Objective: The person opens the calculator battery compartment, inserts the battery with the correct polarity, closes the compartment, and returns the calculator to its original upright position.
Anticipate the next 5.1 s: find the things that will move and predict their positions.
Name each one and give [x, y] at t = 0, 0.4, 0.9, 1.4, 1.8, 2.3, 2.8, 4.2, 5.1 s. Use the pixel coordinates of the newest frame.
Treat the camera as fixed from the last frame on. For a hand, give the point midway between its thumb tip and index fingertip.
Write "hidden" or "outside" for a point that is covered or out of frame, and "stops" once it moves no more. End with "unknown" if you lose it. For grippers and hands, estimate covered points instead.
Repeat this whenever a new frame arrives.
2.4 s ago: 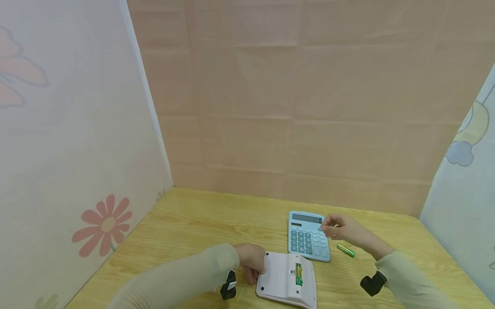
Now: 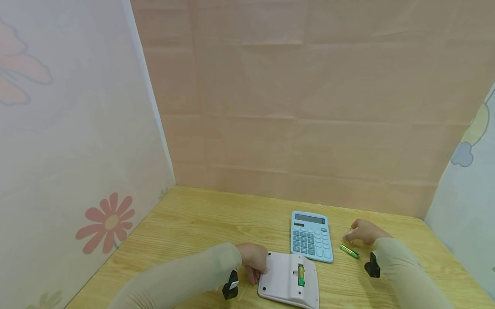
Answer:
small pink battery cover: [349, 235] [349, 234] [350, 234] [350, 234] [350, 226] [338, 220] [323, 228] [303, 268] [302, 272]
right hand: [355, 236] [354, 238] [355, 239] [356, 239] [354, 228] [341, 224] [325, 234] [305, 276] [305, 281]

